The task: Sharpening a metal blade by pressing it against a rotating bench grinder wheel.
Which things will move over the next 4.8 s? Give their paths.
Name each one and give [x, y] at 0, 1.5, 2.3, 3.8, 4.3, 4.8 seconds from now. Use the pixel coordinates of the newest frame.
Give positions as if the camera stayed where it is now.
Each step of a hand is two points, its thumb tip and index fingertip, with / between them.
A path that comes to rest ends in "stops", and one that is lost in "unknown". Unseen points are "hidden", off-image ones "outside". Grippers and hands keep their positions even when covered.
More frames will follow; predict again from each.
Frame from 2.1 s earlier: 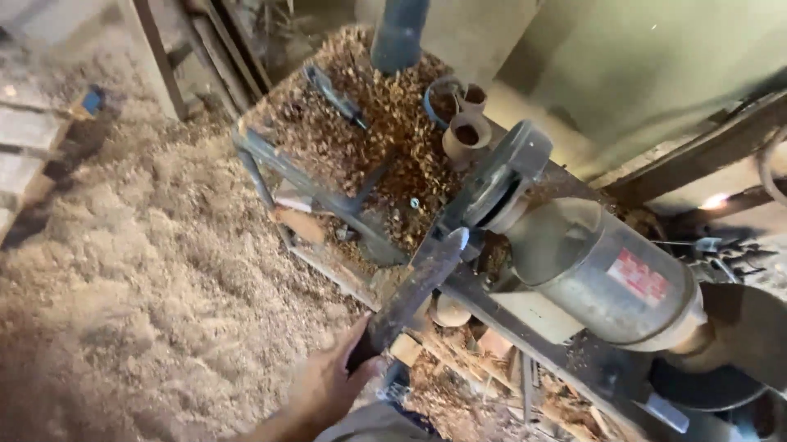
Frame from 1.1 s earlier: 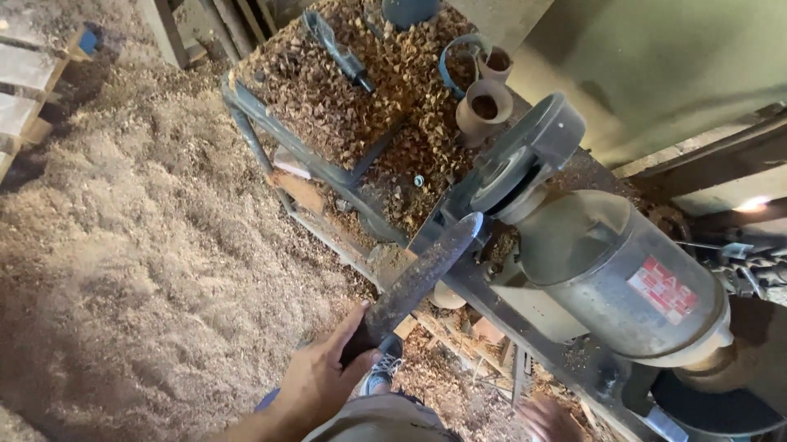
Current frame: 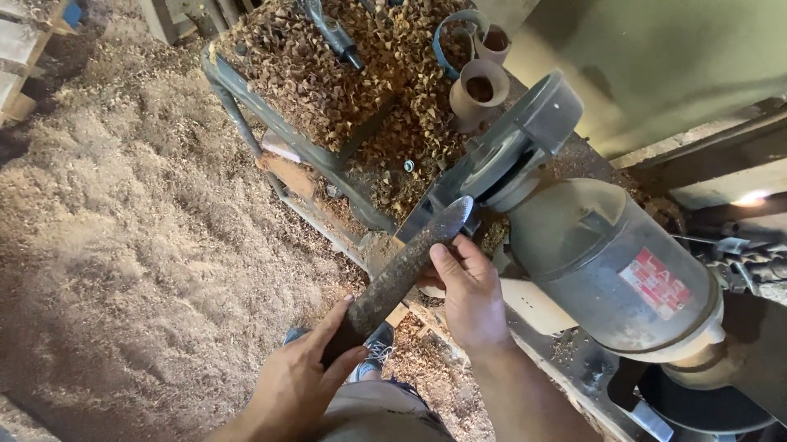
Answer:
right hand: [436, 248]/[423, 239] [437, 237]/[451, 228] [437, 237]/[452, 229] [449, 243]/[436, 235] stops

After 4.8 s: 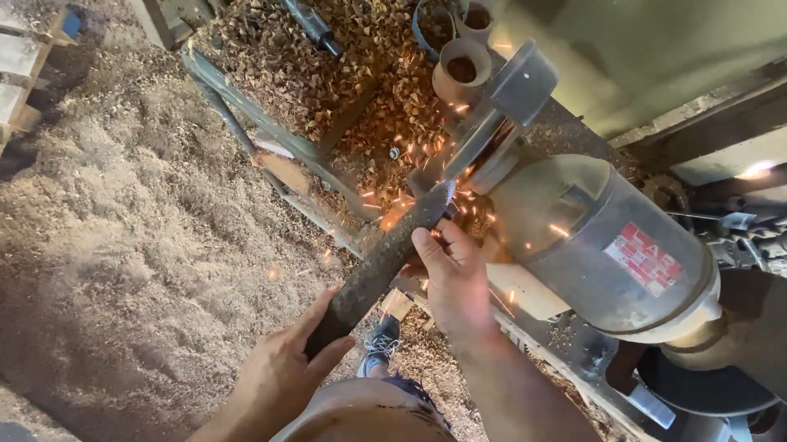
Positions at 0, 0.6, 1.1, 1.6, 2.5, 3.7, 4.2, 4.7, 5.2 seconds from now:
left hand: [350, 344]/[334, 287] [346, 340]/[329, 282] [345, 335]/[324, 282] [345, 334]/[322, 280] [345, 349]/[327, 288] [341, 341]/[322, 286] [341, 336]/[317, 280] stops

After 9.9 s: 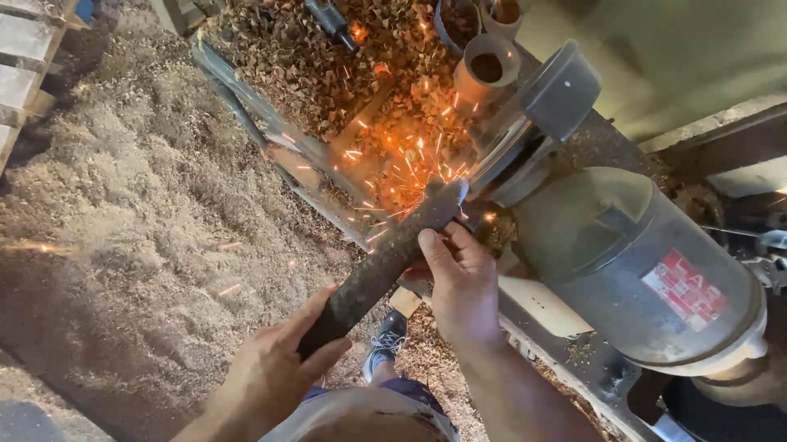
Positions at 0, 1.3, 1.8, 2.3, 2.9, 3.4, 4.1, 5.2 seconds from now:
dark flat metal blade: [382, 268] [395, 279] [384, 277] [384, 274] [386, 267] [384, 274] [392, 281] [391, 281]
left hand: [343, 348]/[333, 285] [352, 357]/[339, 297] [346, 356]/[333, 290] [349, 353]/[335, 291] [351, 350]/[331, 287] [354, 354]/[332, 292] stops
right hand: [427, 233]/[415, 234] [441, 247]/[427, 242] [432, 244]/[419, 242] [428, 238]/[416, 234] [426, 231]/[417, 226] [428, 235]/[419, 237] [437, 246]/[430, 239] [437, 249]/[427, 236]

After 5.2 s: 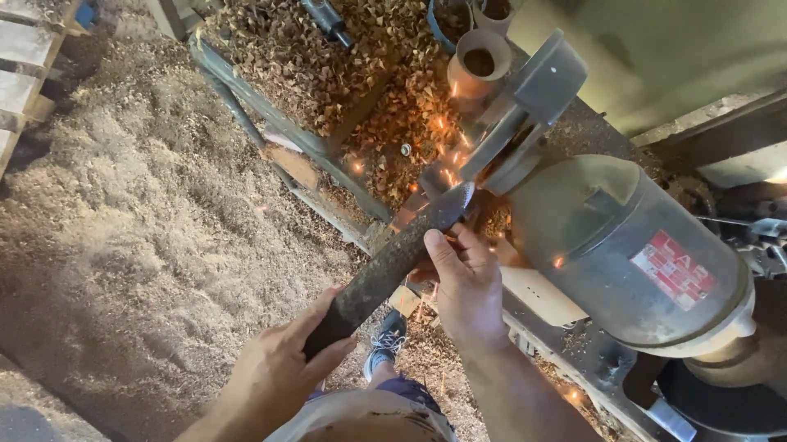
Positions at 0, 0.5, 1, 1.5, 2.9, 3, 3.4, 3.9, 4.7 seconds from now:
right hand: [432, 236]/[422, 225] [424, 230]/[415, 227] [422, 219]/[409, 217] [421, 228]/[410, 226] [438, 235]/[427, 230] [436, 235]/[430, 241] [425, 231]/[415, 225] [422, 221]/[410, 221] [425, 231]/[415, 228]

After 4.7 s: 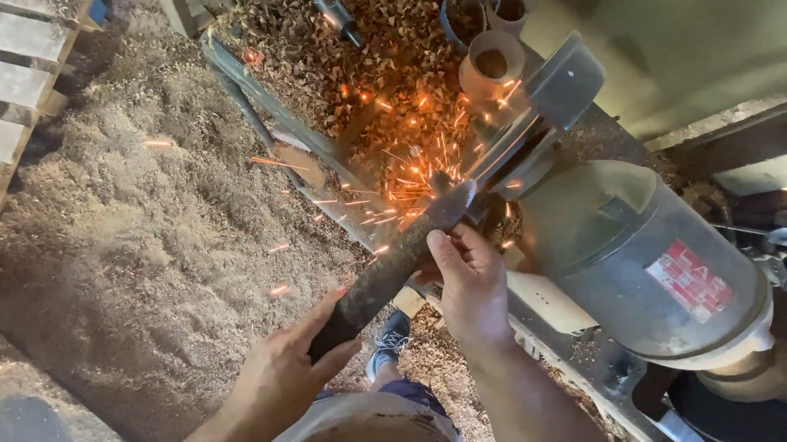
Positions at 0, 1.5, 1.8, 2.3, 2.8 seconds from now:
dark flat metal blade: [392, 270] [280, 400] [228, 422] outside outside
left hand: [355, 347]/[341, 287] [254, 373]/[266, 344] [217, 377]/[224, 344] [178, 403]/[175, 376] [146, 393]/[134, 360]
right hand: [435, 236]/[425, 233] outside/[251, 431] outside outside outside

